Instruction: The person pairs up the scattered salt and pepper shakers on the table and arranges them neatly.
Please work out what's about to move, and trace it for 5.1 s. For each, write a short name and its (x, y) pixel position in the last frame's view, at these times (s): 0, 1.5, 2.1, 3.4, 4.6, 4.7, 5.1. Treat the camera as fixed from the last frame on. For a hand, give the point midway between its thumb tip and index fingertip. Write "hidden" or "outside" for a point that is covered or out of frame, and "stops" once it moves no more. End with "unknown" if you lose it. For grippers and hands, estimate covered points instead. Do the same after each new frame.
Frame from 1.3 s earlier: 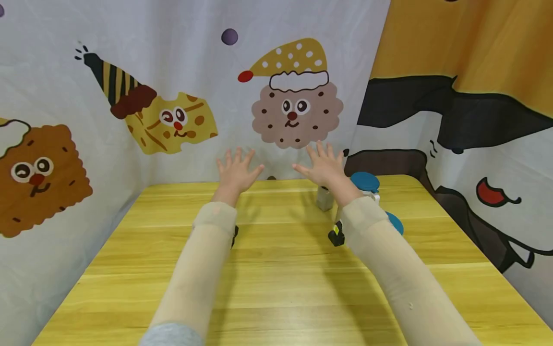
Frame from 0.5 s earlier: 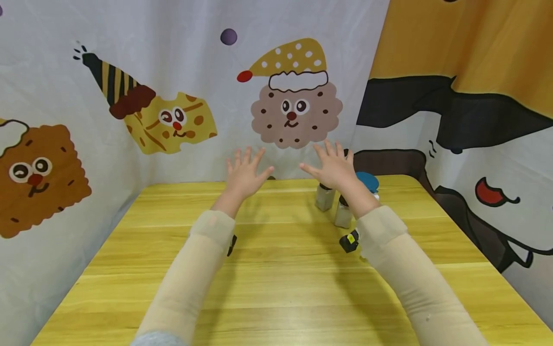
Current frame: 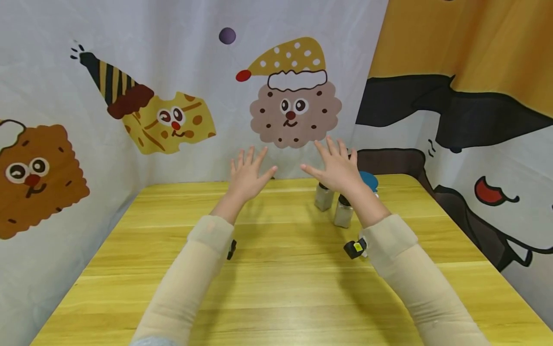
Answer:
left hand: (273, 157) (292, 160) unknown

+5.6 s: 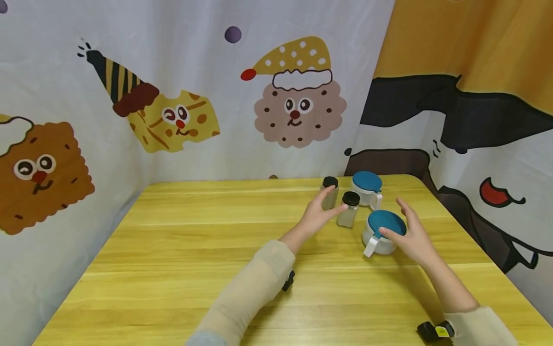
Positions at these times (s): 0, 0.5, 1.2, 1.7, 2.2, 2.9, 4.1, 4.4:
left hand: (343, 195) (344, 196) (349, 195) (351, 196) (355, 197) (356, 195) (357, 198) (357, 200)
right hand: (393, 212) (393, 215) (392, 219) (394, 222) stops

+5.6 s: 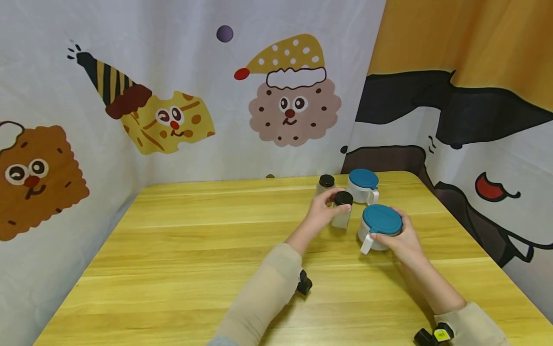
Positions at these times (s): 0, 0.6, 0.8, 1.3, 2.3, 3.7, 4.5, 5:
glass shaker with black cap: (341, 210) (336, 209) (334, 209) (327, 209) (310, 211) (285, 215) (274, 218) (265, 220)
white seasoning pot with blue lid: (380, 228) (381, 226) (379, 225) (376, 223) (363, 218) (339, 219) (324, 222) (316, 223)
left hand: (350, 198) (345, 196) (342, 197) (334, 199) (316, 200) (290, 204) (277, 208) (266, 211)
right hand: (387, 220) (386, 219) (386, 218) (382, 216) (370, 211) (343, 212) (327, 215) (318, 216)

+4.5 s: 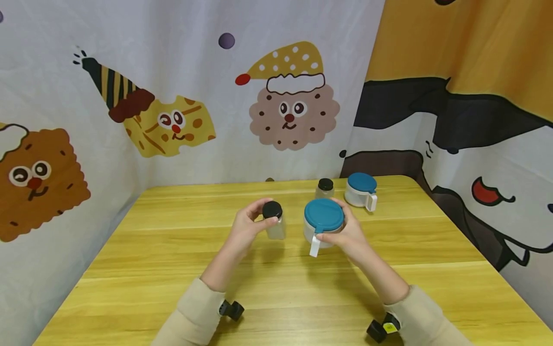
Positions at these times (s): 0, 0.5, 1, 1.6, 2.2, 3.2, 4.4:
glass shaker with black cap: (274, 220) (264, 222) (251, 226) (240, 230) (230, 230) (220, 234) (217, 238)
white seasoning pot with blue lid: (323, 224) (315, 225) (303, 227) (291, 231) (281, 233) (268, 236) (254, 238)
left hand: (277, 210) (266, 213) (253, 216) (241, 220) (230, 221) (220, 224) (219, 229)
right hand: (326, 217) (317, 219) (305, 220) (293, 224) (282, 227) (269, 230) (255, 232)

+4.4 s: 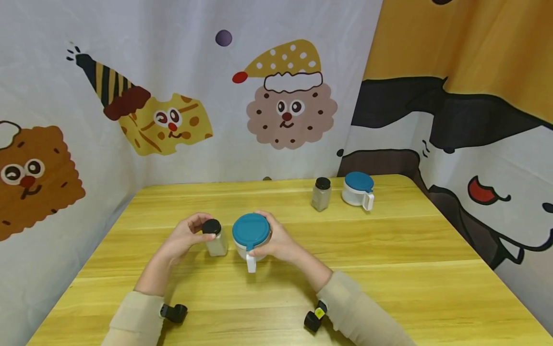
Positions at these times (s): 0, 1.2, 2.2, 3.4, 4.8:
left hand: (215, 229) (216, 230) (216, 230) (217, 226) (215, 213)
right hand: (252, 231) (248, 235) (247, 236) (249, 234) (259, 220)

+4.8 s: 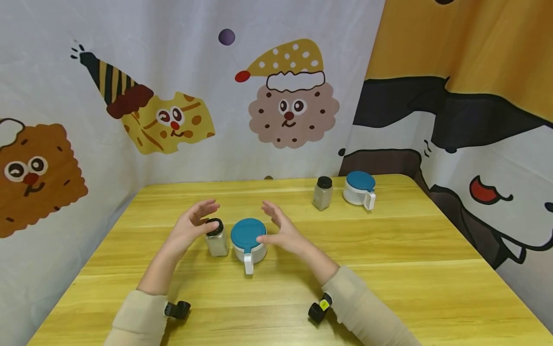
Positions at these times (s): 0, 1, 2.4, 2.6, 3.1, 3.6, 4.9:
left hand: (218, 211) (226, 203) (249, 193) (253, 193) (262, 191) (274, 191) (299, 186)
right hand: (261, 219) (279, 207) (314, 197) (322, 193) (333, 187) (343, 181) (372, 173)

